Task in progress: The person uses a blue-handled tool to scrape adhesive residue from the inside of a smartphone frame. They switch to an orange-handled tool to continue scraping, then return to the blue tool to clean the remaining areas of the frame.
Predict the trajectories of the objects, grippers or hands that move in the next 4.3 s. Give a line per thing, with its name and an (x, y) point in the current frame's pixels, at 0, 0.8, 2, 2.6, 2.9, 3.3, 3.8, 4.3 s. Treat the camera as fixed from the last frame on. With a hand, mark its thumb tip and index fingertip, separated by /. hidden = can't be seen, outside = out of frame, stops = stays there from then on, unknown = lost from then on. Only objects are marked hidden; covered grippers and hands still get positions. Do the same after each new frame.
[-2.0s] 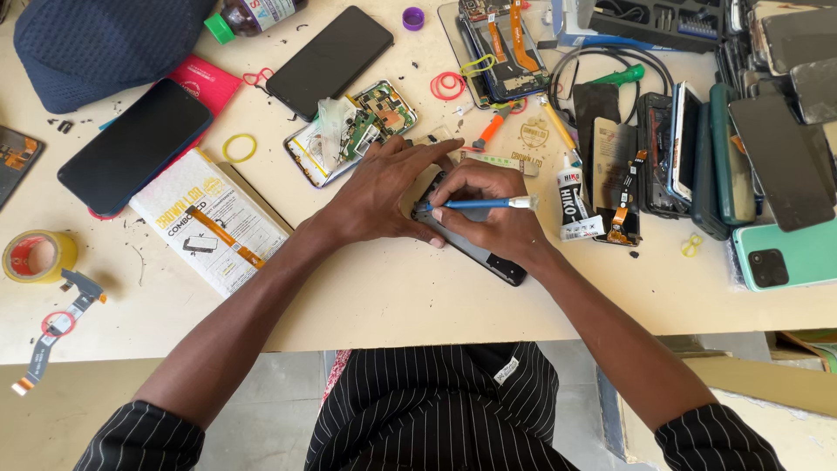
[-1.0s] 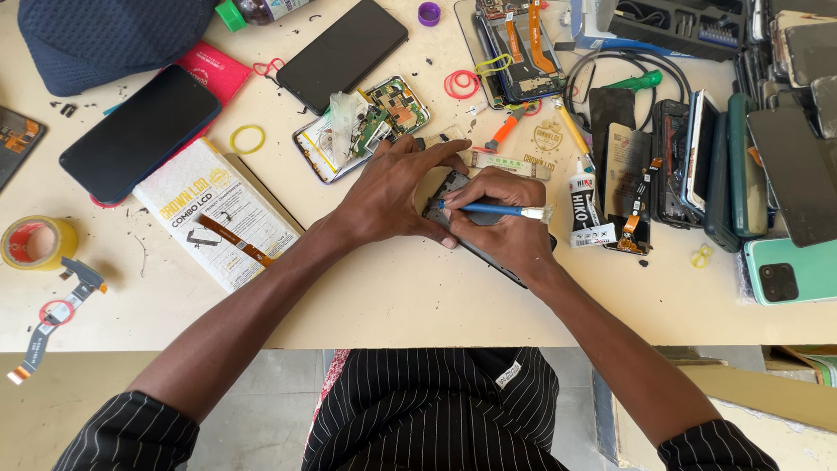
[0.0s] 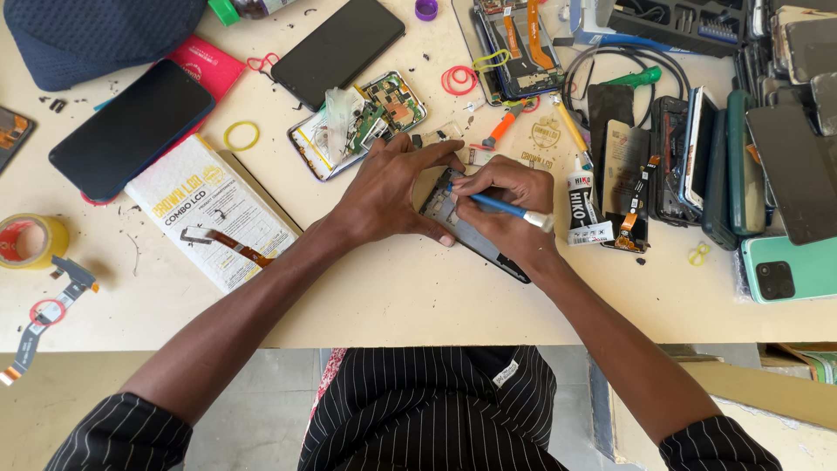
blue-handled scraper tool with brush end: (497, 204) (500, 205) (497, 209) (487, 224) (494, 210) (504, 197) (499, 205) (498, 203)
right hand: (458, 199)/(463, 192) (456, 196)/(462, 191) (453, 207)/(459, 201) (452, 212)/(459, 208) (457, 202)/(461, 197) (462, 189)/(469, 186) (459, 197)/(465, 192) (457, 191)/(460, 187)

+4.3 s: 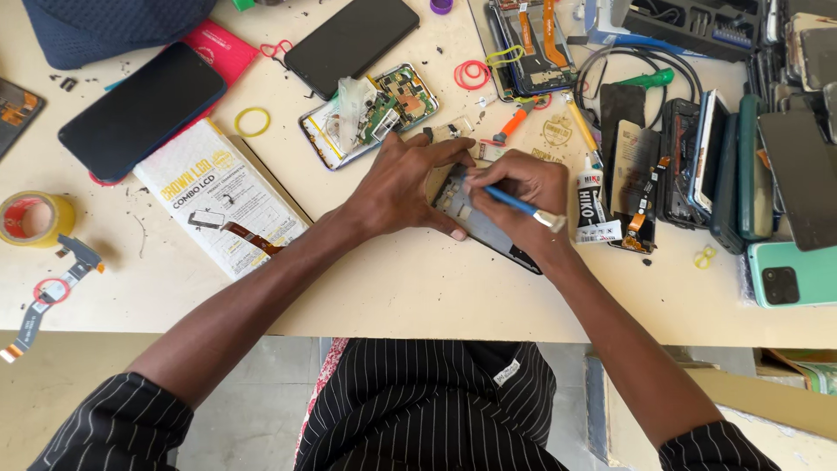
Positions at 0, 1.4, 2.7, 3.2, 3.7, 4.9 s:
blue-handled scraper tool with brush end: (511, 201) (506, 203) (505, 209) (499, 225) (508, 209) (510, 205)
left hand: (456, 245)/(471, 151) (455, 245)/(467, 148) (434, 231)/(464, 139) (430, 226)/(462, 141) (437, 227)/(461, 140) (440, 231)/(464, 141)
right hand: (471, 189)/(474, 184) (465, 193)/(467, 186) (459, 210)/(466, 205) (457, 228)/(459, 218) (466, 197)/(469, 191) (467, 198)/(472, 193)

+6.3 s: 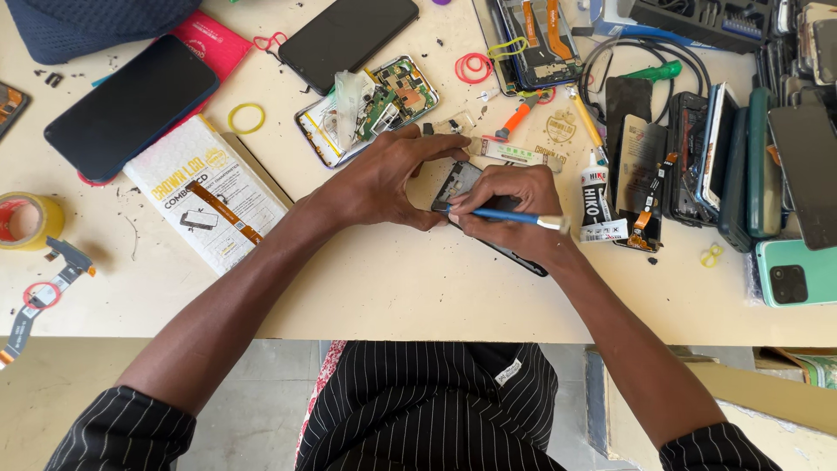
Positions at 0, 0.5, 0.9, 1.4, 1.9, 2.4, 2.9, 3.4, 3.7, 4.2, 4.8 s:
blue-handled scraper tool with brush end: (505, 216) (517, 197) (515, 200) (519, 201) (515, 205) (546, 191) (544, 176) (535, 178) (549, 131) (558, 132) (572, 135)
orange-handled screwdriver: (517, 118) (517, 118) (517, 118) (517, 118) (517, 118) (517, 118) (517, 118) (517, 118) (517, 118) (516, 130) (556, 108)
bare grey and black smartphone frame: (492, 220) (496, 220) (494, 221) (489, 224) (489, 224) (493, 223) (492, 221) (495, 221) (507, 227) (503, 239) (503, 237)
left hand: (438, 228)/(464, 138) (440, 230)/(463, 137) (441, 229)/(465, 139) (439, 229)/(461, 136) (436, 230)/(460, 137) (437, 232)/(463, 136) (436, 228)/(463, 135) (437, 231)/(462, 135) (442, 238)/(466, 121) (441, 250)/(478, 128) (440, 248)/(467, 115)
right hand: (460, 221)/(464, 215) (468, 195)/(471, 188) (467, 202)/(470, 196) (472, 189)/(472, 183) (467, 194)/(469, 189) (490, 166)/(496, 162) (496, 165)/(501, 158) (483, 176)/(489, 158) (522, 163)/(543, 134) (528, 142)/(506, 129) (575, 97)/(562, 92)

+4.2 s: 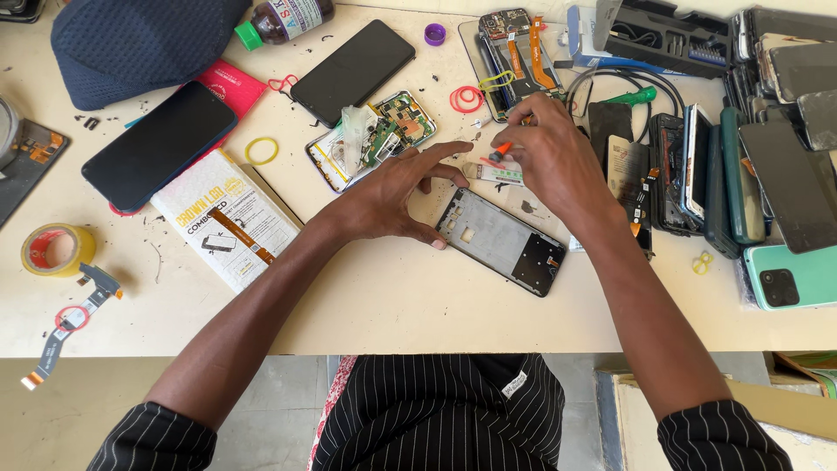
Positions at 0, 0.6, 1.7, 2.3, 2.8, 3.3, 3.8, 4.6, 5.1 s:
orange-handled screwdriver: (509, 144) (543, 123) (502, 201) (514, 213) (510, 220) (505, 226) stops
left hand: (444, 255)/(474, 142) (443, 253)/(463, 131) (444, 244)/(465, 156) (437, 242)/(464, 159) stops
right hand: (520, 154)/(500, 144) (559, 113)/(547, 109) (466, 207)/(465, 194) (467, 207)/(481, 204) (464, 216)/(477, 210) (461, 224)/(472, 220) (459, 227)/(470, 223) stops

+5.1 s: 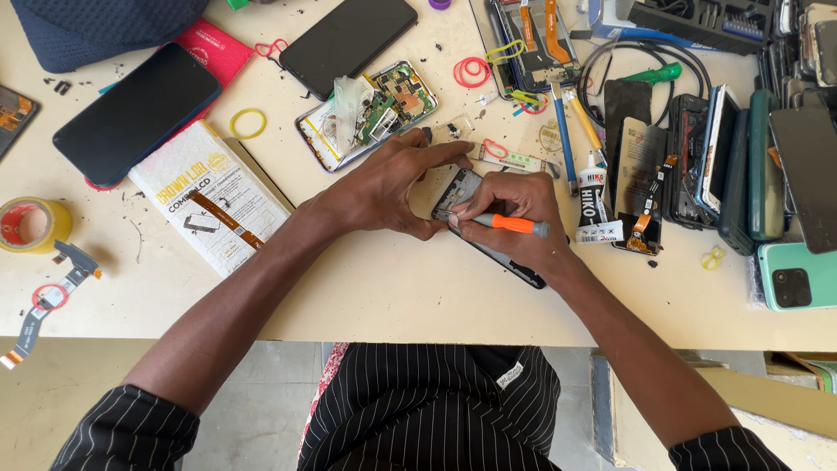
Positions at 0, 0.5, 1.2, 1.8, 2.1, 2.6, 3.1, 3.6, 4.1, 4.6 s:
orange-handled screwdriver: (506, 222) (515, 206) (520, 204) (527, 194) (528, 192) (526, 192) (534, 188) (530, 190) (532, 191) (519, 199)
right hand: (456, 222)/(471, 221) (467, 199)/(479, 196) (469, 198)/(482, 194) (475, 188)/(487, 186) (476, 184)/(488, 185) (481, 180)/(492, 181) (479, 179)/(494, 181) (478, 180)/(491, 182) (478, 181)/(489, 180) (476, 186)/(488, 186)

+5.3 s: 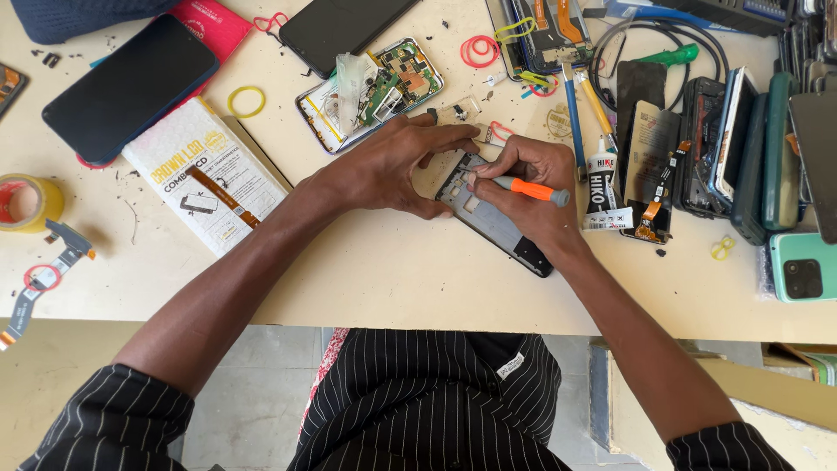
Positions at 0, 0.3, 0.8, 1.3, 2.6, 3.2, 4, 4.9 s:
orange-handled screwdriver: (527, 188) (534, 182) (533, 175) (537, 176) (535, 177) (540, 176) (540, 174) (557, 80)
left hand: (440, 217)/(470, 129) (442, 218)/(471, 128) (442, 218)/(470, 133) (441, 219)/(472, 129) (444, 217)/(473, 130) (444, 219)/(469, 127) (447, 222)/(472, 126) (441, 235)/(473, 93)
right hand: (474, 181)/(488, 178) (483, 171)/(496, 172) (480, 168)/(494, 170) (482, 167)/(494, 167) (483, 167)/(494, 166) (484, 165)/(498, 165) (483, 161)/(496, 163) (534, 121)/(554, 91)

